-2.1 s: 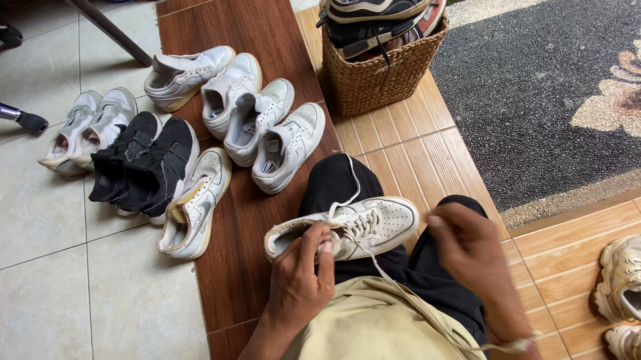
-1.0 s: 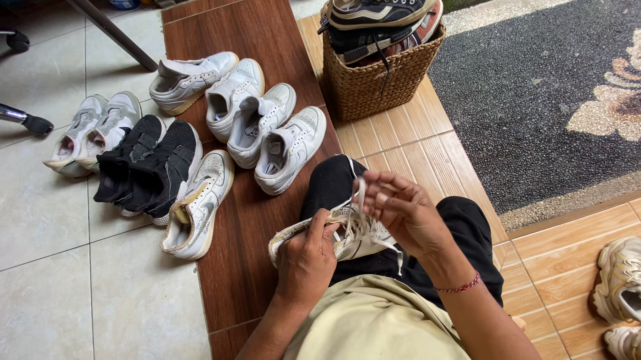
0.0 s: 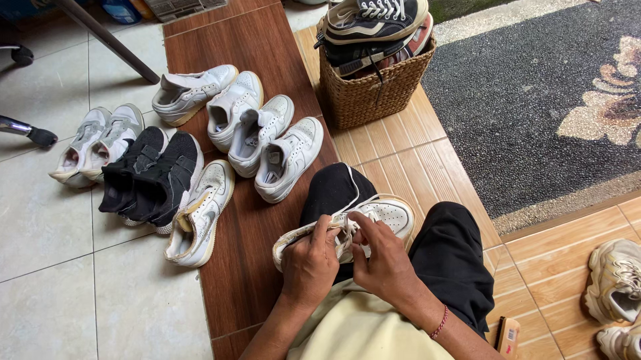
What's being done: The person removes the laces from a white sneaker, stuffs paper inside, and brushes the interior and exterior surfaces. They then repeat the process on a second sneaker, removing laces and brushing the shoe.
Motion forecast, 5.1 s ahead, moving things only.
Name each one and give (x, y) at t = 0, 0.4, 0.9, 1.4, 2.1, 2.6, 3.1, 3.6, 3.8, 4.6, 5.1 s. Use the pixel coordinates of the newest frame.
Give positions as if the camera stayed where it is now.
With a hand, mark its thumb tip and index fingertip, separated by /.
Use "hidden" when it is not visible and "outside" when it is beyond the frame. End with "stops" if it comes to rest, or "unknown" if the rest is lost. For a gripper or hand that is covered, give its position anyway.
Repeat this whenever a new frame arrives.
white shoelace: (351, 222) (354, 222) (353, 222) (350, 220) (349, 220) (350, 218) (352, 224) (351, 224) (363, 229) (358, 227) (351, 228)
left hand: (333, 231)/(330, 218) (332, 231)/(329, 216) (329, 226)/(327, 217) (330, 222)/(328, 218) (330, 221)/(326, 213) (329, 220)/(326, 213) (327, 218)/(323, 210) (324, 218)/(323, 211) (333, 226)/(332, 217) stops
right hand: (357, 248)/(350, 216) (373, 227)/(371, 216) (372, 236)/(364, 229) (346, 252)/(349, 232) (365, 250)/(348, 234) (358, 247)/(351, 232) (413, 227)/(413, 212) (384, 256)/(382, 243) (419, 251)/(419, 246) (406, 252)/(412, 258) (372, 238)/(368, 224)

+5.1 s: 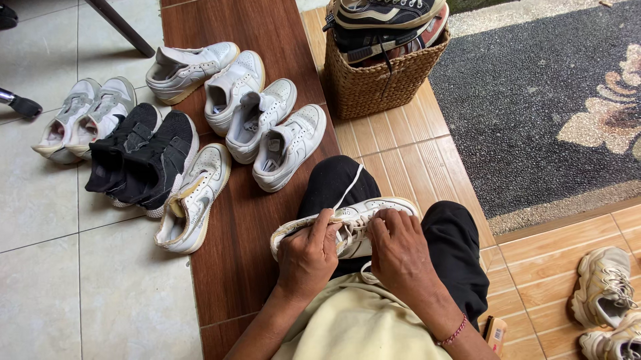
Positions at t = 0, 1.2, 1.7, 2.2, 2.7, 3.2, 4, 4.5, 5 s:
right hand: (376, 237)/(374, 222) (375, 225)/(377, 218) (372, 227)/(371, 222) (383, 210)/(386, 207) (390, 212)/(378, 198) (374, 218)/(365, 209) (471, 143)/(464, 142) (385, 241)/(380, 233) (357, 241)/(360, 251)

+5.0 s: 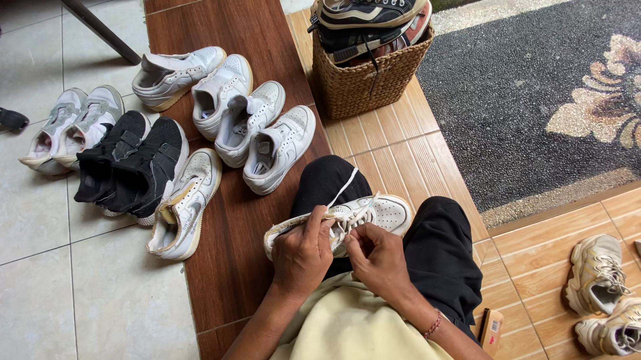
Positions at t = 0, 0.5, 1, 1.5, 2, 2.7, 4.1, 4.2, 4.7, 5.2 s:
right hand: (350, 238)/(353, 247) (361, 232)/(359, 227) (363, 235)/(364, 231) (370, 235)/(375, 236) (376, 236)/(367, 230) (382, 244)/(377, 240) (368, 258)/(369, 255) (394, 299)/(400, 297) (355, 245)/(362, 244) (414, 259)/(425, 252)

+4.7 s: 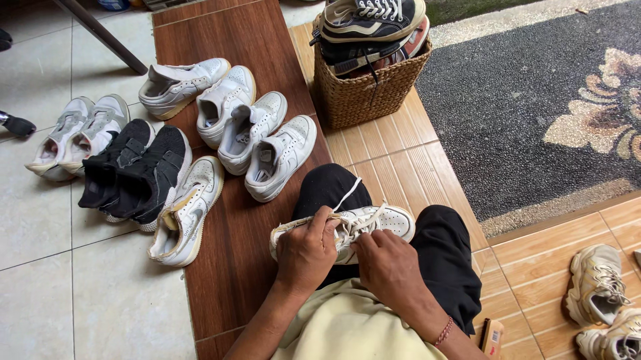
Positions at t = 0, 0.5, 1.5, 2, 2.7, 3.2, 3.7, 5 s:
left hand: (333, 221)/(333, 216) (329, 215)/(328, 211) (334, 230)/(332, 217) (337, 235)/(335, 219) stops
right hand: (354, 250)/(362, 248) (413, 263)/(424, 257) (376, 234)/(371, 221) (371, 229)/(369, 215) (373, 233)/(359, 213) (376, 227)/(368, 214) (379, 216)/(382, 215) (402, 206)/(396, 184)

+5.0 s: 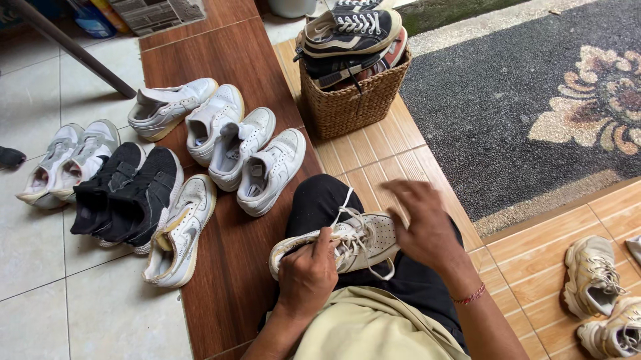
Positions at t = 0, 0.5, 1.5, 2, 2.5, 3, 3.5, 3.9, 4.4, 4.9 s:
left hand: (332, 243)/(328, 225) (330, 243)/(325, 224) (328, 241)/(327, 222) (332, 249)/(333, 230) (331, 226)/(328, 227) (331, 230)/(328, 228) (326, 225)/(323, 225) (329, 237)/(327, 224) (336, 246)/(332, 227) (334, 243)/(331, 226)
right hand: (393, 212)/(385, 190) (428, 167)/(428, 163) (384, 217)/(376, 201) (385, 252)/(366, 231) (418, 225)/(410, 211) (376, 257)/(359, 241) (406, 236)/(402, 231) (372, 249)/(371, 244) (368, 248)/(373, 238) (371, 246)/(378, 237)

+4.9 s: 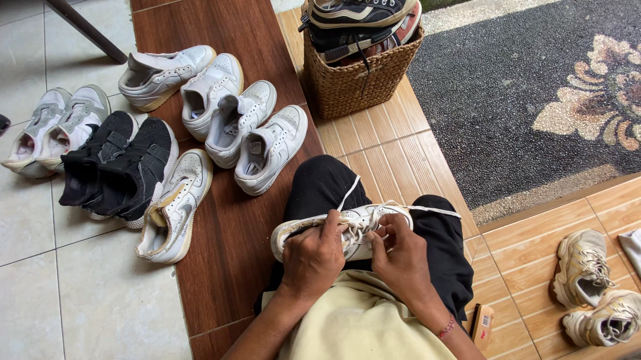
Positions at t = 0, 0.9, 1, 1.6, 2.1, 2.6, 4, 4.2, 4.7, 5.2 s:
white shoelace: (363, 226) (360, 225) (358, 226) (356, 223) (356, 218) (360, 222) (362, 229) (363, 229) (357, 229) (341, 225)
left hand: (339, 228)/(336, 211) (335, 216)/(335, 210) (332, 213)/(333, 211) (329, 208)/(328, 207) (331, 205)/(327, 203) (329, 210)/(328, 202) (337, 220)/(337, 208) (337, 222)/(335, 206) (330, 224)/(332, 203) (323, 250)/(332, 190)
right hand: (375, 234)/(383, 224) (386, 253)/(372, 231) (388, 253)/(375, 238) (382, 262)/(375, 254) (376, 244)/(380, 225) (459, 242)/(455, 231) (391, 237)/(387, 223) (391, 210)/(389, 213) (422, 229)/(418, 225) (353, 245)/(348, 237)

